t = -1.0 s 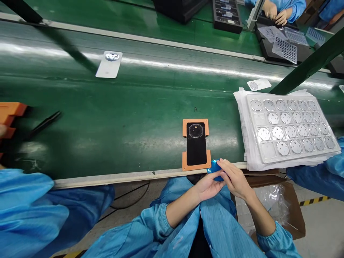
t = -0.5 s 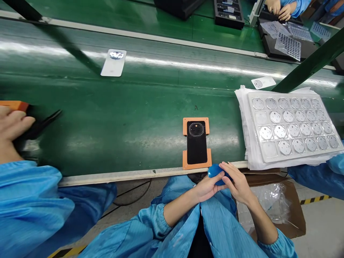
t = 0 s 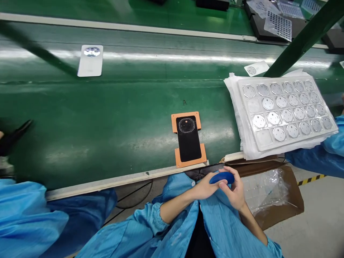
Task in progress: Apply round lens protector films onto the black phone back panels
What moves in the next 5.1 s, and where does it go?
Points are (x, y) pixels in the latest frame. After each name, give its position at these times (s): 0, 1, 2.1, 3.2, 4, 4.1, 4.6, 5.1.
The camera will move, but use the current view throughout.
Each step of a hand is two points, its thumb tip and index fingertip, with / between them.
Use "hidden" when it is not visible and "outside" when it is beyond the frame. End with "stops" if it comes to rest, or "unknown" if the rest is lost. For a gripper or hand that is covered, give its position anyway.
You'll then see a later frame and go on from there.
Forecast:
stack of round blue films: (222, 178) (224, 179) (281, 200) hidden hidden hidden hidden hidden
white phone back panel: (91, 61) (91, 61) (91, 61) (91, 61) (91, 61) (91, 61) (91, 61) (131, 48)
round silvery lens protector: (259, 121) (259, 121) (259, 121) (222, 124) (177, 124) (180, 124) (184, 125) (183, 125)
round blue film: (92, 52) (92, 52) (92, 52) (92, 52) (92, 52) (92, 52) (92, 52) (124, 30)
left hand: (228, 182)/(228, 185) (228, 185)/(229, 182) (208, 213)/(217, 202) (197, 163)/(197, 145) (185, 157)/(174, 131) (185, 154)/(177, 128) (157, 110)/(153, 96) (142, 44)/(133, 39)
right hand: (221, 183)/(225, 168) (220, 180)/(221, 172) (278, 190)/(276, 189) (225, 124)/(229, 118) (189, 127)/(182, 117) (189, 130)/(182, 122) (187, 136)/(178, 130) (188, 135)/(179, 132)

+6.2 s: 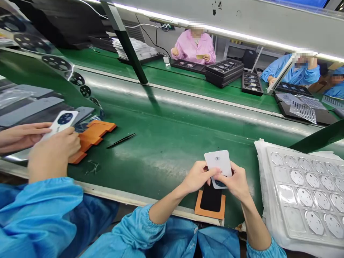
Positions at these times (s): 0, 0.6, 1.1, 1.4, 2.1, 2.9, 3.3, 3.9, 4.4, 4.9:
white phone back panel: (219, 168) (218, 168) (219, 173) (219, 169) (217, 169) (216, 186) (215, 186) (215, 188) (214, 189) (239, 178)
round blue film: hidden hidden hidden hidden (229, 163) (240, 168) stops
left hand: (222, 170)/(220, 173) (217, 171)/(225, 166) (220, 179)/(224, 166) (218, 178)/(223, 166) (217, 172)/(220, 166) (209, 186)/(222, 180) (206, 182)/(216, 177) (203, 185)/(212, 179) (202, 190)/(211, 180) (212, 178)/(212, 160)
right hand: (214, 175)/(219, 169) (229, 168)/(225, 167) (228, 168)/(223, 167) (227, 168)/(224, 168) (230, 168)/(228, 170) (231, 191)/(221, 179) (229, 188)/(219, 179) (225, 189)/(217, 181) (225, 195)/(217, 183) (239, 185)/(236, 176)

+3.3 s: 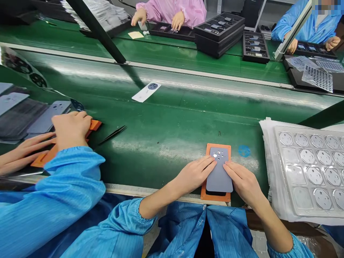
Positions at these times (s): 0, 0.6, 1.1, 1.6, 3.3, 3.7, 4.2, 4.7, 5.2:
white phone back panel: (219, 171) (217, 169) (216, 171) (242, 168) (259, 98) stops
white phone back panel: (146, 92) (146, 92) (146, 92) (146, 92) hidden (176, 79) (173, 135) (169, 143) (191, 152)
round silvery lens protector: (286, 139) (286, 139) (286, 139) (286, 139) (286, 139) (288, 137) (217, 157) (217, 156) hidden
round blue film: (153, 86) (153, 86) (153, 86) (153, 86) hidden (186, 76) (187, 137) (188, 150) (213, 157)
left hand: (209, 170)/(218, 164) (206, 172)/(215, 165) (206, 176)/(214, 166) (214, 167)/(212, 147) unknown
right hand: (233, 174)/(221, 166) (229, 174)/(220, 167) (229, 179)/(220, 168) (244, 172)/(240, 164) (293, 146)/(292, 141) (291, 142)/(292, 133) (224, 162)/(215, 156) (218, 167)/(211, 164) (218, 162)/(214, 160)

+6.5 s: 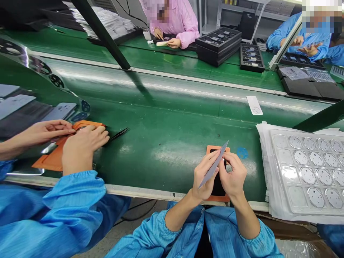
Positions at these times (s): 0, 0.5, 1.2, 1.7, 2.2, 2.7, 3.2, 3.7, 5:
white phone back panel: (213, 165) (216, 166) (195, 143) (218, 172) (219, 171) (217, 173) stops
left hand: (217, 169)/(222, 154) (219, 171)/(223, 154) (196, 146)/(198, 140) (211, 170)/(222, 164) (209, 168)/(219, 163) (210, 170)/(216, 163) (207, 175)/(215, 164) (221, 151)/(221, 151) (224, 157)/(222, 150)
right hand: (223, 158)/(218, 157) (223, 157)/(220, 158) (254, 154)/(253, 158) (231, 173)/(220, 165) (230, 172)/(220, 165) (229, 173)/(220, 162) (228, 175)/(220, 162) (229, 176)/(221, 163) (227, 182)/(220, 166)

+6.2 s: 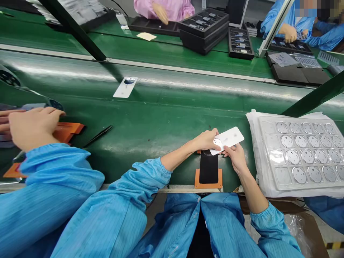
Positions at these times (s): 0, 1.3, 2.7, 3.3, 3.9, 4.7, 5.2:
white phone back panel: (227, 140) (206, 127) (241, 92) stops
round silvery lens protector: (282, 127) (282, 127) (285, 131) (206, 148) stops
left hand: (220, 151)/(219, 137) (204, 135)/(201, 137) (206, 154)/(207, 141) (205, 157)/(204, 140) (205, 158)/(208, 143) (158, 136)/(146, 131) (148, 138)/(149, 140)
right hand: (224, 146)/(227, 143) (209, 133)/(212, 127) (280, 130)/(285, 126) (215, 150)/(207, 146) (211, 157)/(205, 152) (211, 160)/(206, 153) (211, 160)/(206, 153)

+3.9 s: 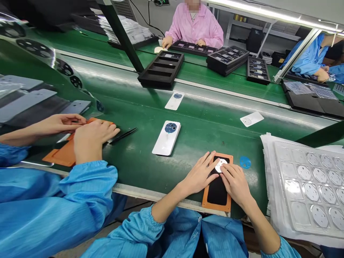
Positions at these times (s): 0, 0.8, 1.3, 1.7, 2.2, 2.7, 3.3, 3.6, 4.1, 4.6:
white phone back panel: (166, 138) (170, 137) (171, 137) (178, 138) (219, 172) (216, 162) (217, 168) (223, 168) (224, 170) (206, 151)
round blue film: (170, 128) (172, 128) (176, 129) (186, 135) (225, 186) (226, 172) hidden hidden hidden (248, 163)
left hand: (217, 175)/(222, 160) (176, 145)/(167, 138) (169, 146)/(168, 147) (170, 144)/(174, 144) (208, 165)/(214, 157) (215, 166)/(216, 177) (217, 171)/(222, 166) (222, 176)/(226, 165) (224, 176)/(228, 165) (206, 156)/(208, 150)
right hand: (224, 175)/(219, 168) (223, 178)/(220, 170) (224, 179)/(220, 170) (223, 179)/(219, 170) (219, 179)/(217, 179) (225, 170)/(228, 165) (230, 168)/(225, 165) (229, 166)/(225, 163) (229, 165)/(225, 164) (256, 165)/(255, 169)

